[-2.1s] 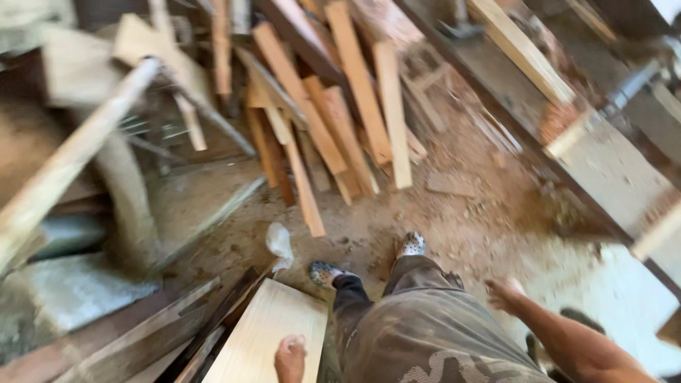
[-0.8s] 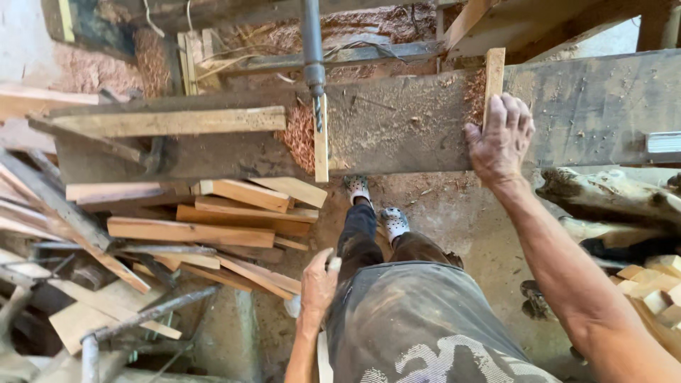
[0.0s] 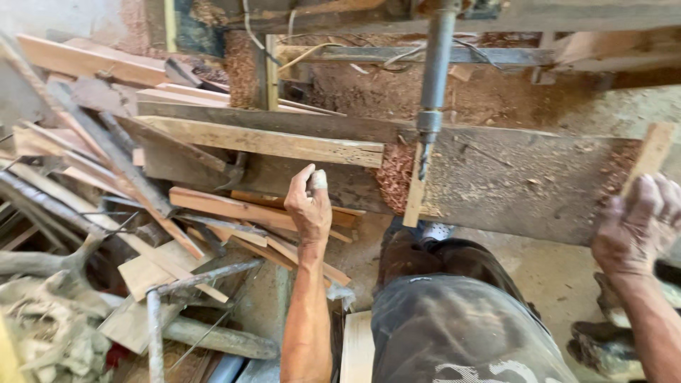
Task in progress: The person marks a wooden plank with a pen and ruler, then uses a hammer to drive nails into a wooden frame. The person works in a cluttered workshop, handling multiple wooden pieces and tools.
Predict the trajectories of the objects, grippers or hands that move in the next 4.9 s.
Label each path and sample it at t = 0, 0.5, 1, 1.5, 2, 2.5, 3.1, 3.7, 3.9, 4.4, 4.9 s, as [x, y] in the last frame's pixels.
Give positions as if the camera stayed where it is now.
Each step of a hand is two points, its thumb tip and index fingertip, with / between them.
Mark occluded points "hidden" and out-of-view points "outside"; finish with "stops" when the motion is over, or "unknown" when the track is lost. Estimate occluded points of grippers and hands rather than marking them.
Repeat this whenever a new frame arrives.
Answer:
claw hammer with wooden handle: [189, 151] [211, 154] [233, 175] [264, 204] [416, 259] [472, 279] [519, 240] [518, 217] [556, 243] [599, 278] [594, 282]
left hand: [319, 172]/[312, 165] [216, 149]/[209, 147] [276, 136]/[255, 128] [304, 221]/[252, 208] [445, 245]/[438, 237] [475, 256]/[463, 244] [512, 214]/[496, 217] [522, 180]/[513, 187] [537, 201]/[524, 216] [540, 236]/[549, 253] [533, 241]/[545, 257]
right hand: [613, 205]/[640, 185] [617, 201]/[647, 178] [614, 206]/[652, 182] [596, 196]/[643, 167] [572, 196]/[608, 165] [568, 196]/[603, 163] [653, 191]/[680, 167] [667, 189]/outside [674, 194]/outside [644, 266]/[630, 234] [655, 295]/[621, 261]

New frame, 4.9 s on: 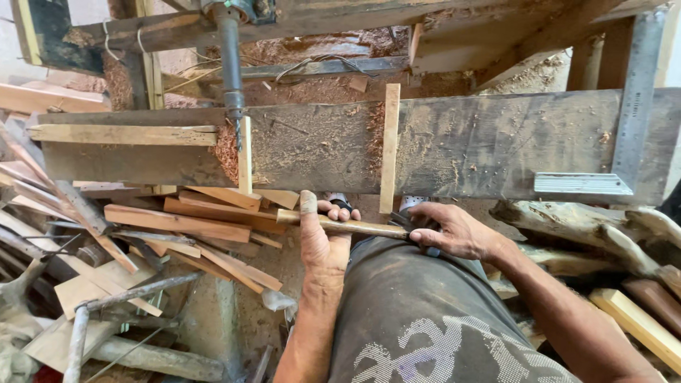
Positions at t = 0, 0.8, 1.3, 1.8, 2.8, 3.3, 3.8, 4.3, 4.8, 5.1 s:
left hand: [303, 196]/[322, 211] [304, 194]/[330, 206] [310, 196]/[334, 207] [315, 200]/[332, 207] [246, 242]/[305, 238] [258, 230]/[311, 226] [272, 235]/[325, 233] [274, 229]/[324, 229] [270, 231]/[306, 234] [291, 253]/[317, 262]
right hand: [413, 236]/[410, 217] [421, 231]/[412, 212] [424, 215]/[419, 205] [429, 209]/[421, 199] [420, 219]/[411, 207] [422, 214]/[416, 203] [426, 205]/[420, 196] [428, 201]/[421, 193] [426, 204]/[418, 190] [422, 204]/[410, 184]

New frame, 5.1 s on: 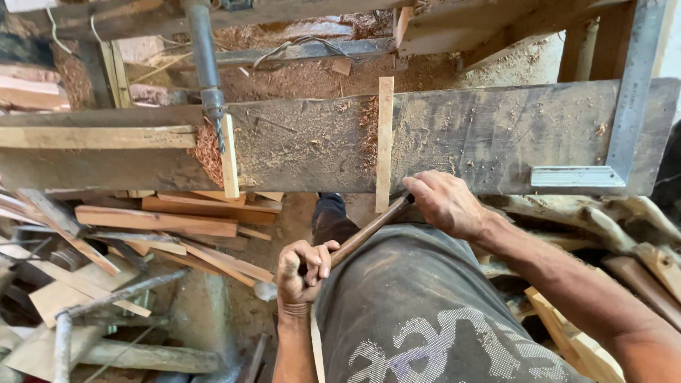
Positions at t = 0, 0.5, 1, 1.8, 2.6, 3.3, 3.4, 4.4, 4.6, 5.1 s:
claw hammer with wooden handle: [364, 234] [356, 236] [381, 235] [417, 201] [407, 218] [361, 234] [364, 237] [398, 236] [403, 232] [401, 213]
short notched wooden strip: [384, 144] [384, 144] [384, 144] [384, 144] [414, 107] [447, 177] [446, 186] [434, 192] stops
left hand: [288, 260]/[315, 266] [268, 254]/[301, 260] [308, 272]/[340, 275] [419, 240]/[408, 201] [416, 244]/[410, 215] [376, 231]/[382, 225] [385, 225]/[388, 224] [395, 243]/[389, 238] [401, 237]/[389, 235] [402, 232]/[394, 219]
right hand: [418, 199]/[406, 181] [405, 205]/[395, 190] [420, 186]/[409, 171] [453, 131]/[456, 127] [418, 129]/[419, 137] [443, 210]/[440, 210] [436, 219]/[437, 219] [421, 227]/[418, 227] stops

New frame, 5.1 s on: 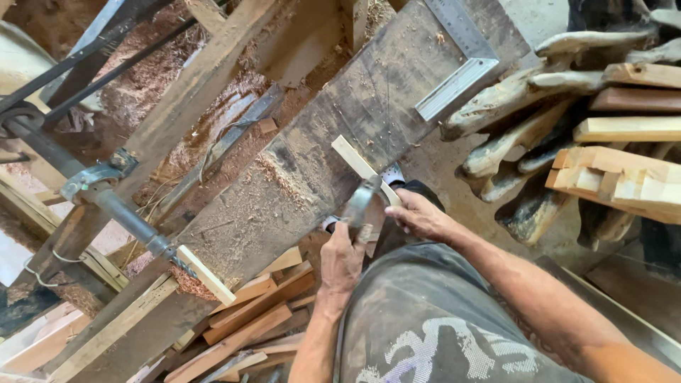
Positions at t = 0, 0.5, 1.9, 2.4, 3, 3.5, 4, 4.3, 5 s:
claw hammer with wooden handle: [354, 216] [340, 213] [261, 239] [306, 195] [164, 292] [235, 259] [264, 254] [237, 273] [162, 333]
short notched wooden strip: [369, 174] [374, 173] [312, 177] [299, 186] stops
left hand: [366, 231]/[353, 224] [359, 230]/[345, 220] [266, 260]/[251, 270] [390, 169]/[386, 174] [178, 319]/[201, 315] [184, 331]/[203, 322] [232, 337]/[227, 340] outside/[188, 380] [115, 363]/[153, 357]
right hand: [388, 210]/[389, 211] [395, 203]/[403, 198] [336, 173]/[333, 163] [313, 135]/[311, 100] [331, 115]/[333, 80] [289, 216]/[276, 205] [313, 195]/[305, 192] [295, 206]/[290, 201] [338, 128]/[338, 121]

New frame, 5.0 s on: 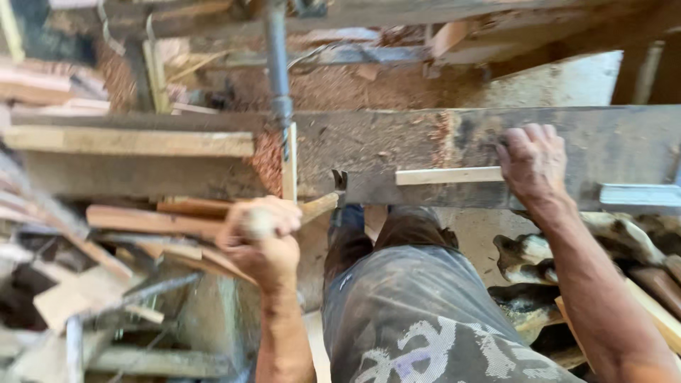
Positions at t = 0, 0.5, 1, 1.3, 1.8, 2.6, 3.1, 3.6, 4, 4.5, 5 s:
claw hammer with wooden handle: [306, 211] [215, 285] [176, 333] [135, 352] [87, 307] [78, 287] [81, 295] [146, 297] [149, 295] [123, 286] [20, 257]
long tapered wooden plank: [130, 141] [130, 141] [130, 141] [130, 141] [130, 141] [107, 139] [34, 81] [115, 136] [2, 115] outside [182, 84]
left hand: [255, 207]/[273, 223] [163, 275]/[204, 282] [150, 319]/[193, 317] [124, 347]/[171, 335] [87, 305]/[128, 300] [67, 282]/[110, 281] [72, 286]/[112, 280] [139, 276]/[161, 279] [145, 273]/[168, 281] [125, 263]/[153, 269] [20, 265]/[57, 268]
right hand: [503, 147]/[509, 143] [465, 139]/[476, 122] [443, 134]/[453, 121] [397, 143]/[400, 128] [289, 162]/[281, 137] [225, 161]/[228, 140] [64, 64]/[101, 34] [213, 124]/[233, 133] [142, 131]/[172, 136] [263, 78]/[274, 65] [367, 201]/[369, 185]

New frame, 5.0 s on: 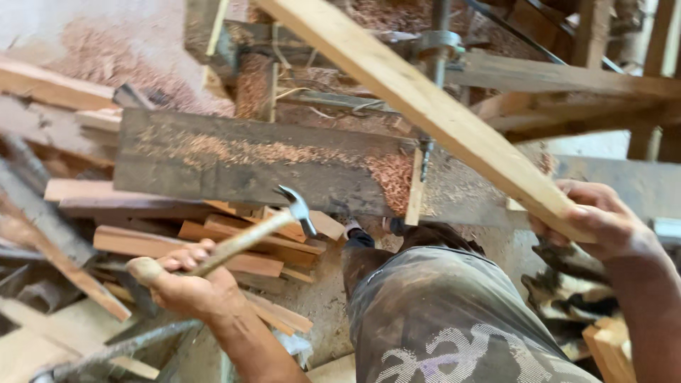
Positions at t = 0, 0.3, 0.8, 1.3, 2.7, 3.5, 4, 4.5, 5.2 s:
claw hammer with wooden handle: [239, 243] [273, 204] [291, 200] stops
long tapered wooden plank: [415, 101] [355, 126] [390, 247] [466, 302] [615, 266] hidden hidden hidden [626, 255]
left hand: [140, 267]/[180, 274] [195, 244]/[224, 239] [276, 282]/[288, 270] [362, 333]/[356, 331] [563, 232]/[560, 198] [570, 235]/[566, 203] [568, 234]/[566, 203] [569, 237]/[567, 202] [417, 284]/[412, 278]
right hand: [579, 214]/[537, 208] [524, 254]/[487, 239] [524, 303]/[491, 285] [522, 330]/[513, 314] [595, 275]/[583, 277] [603, 262]/[606, 269] [585, 267]/[587, 272] unknown

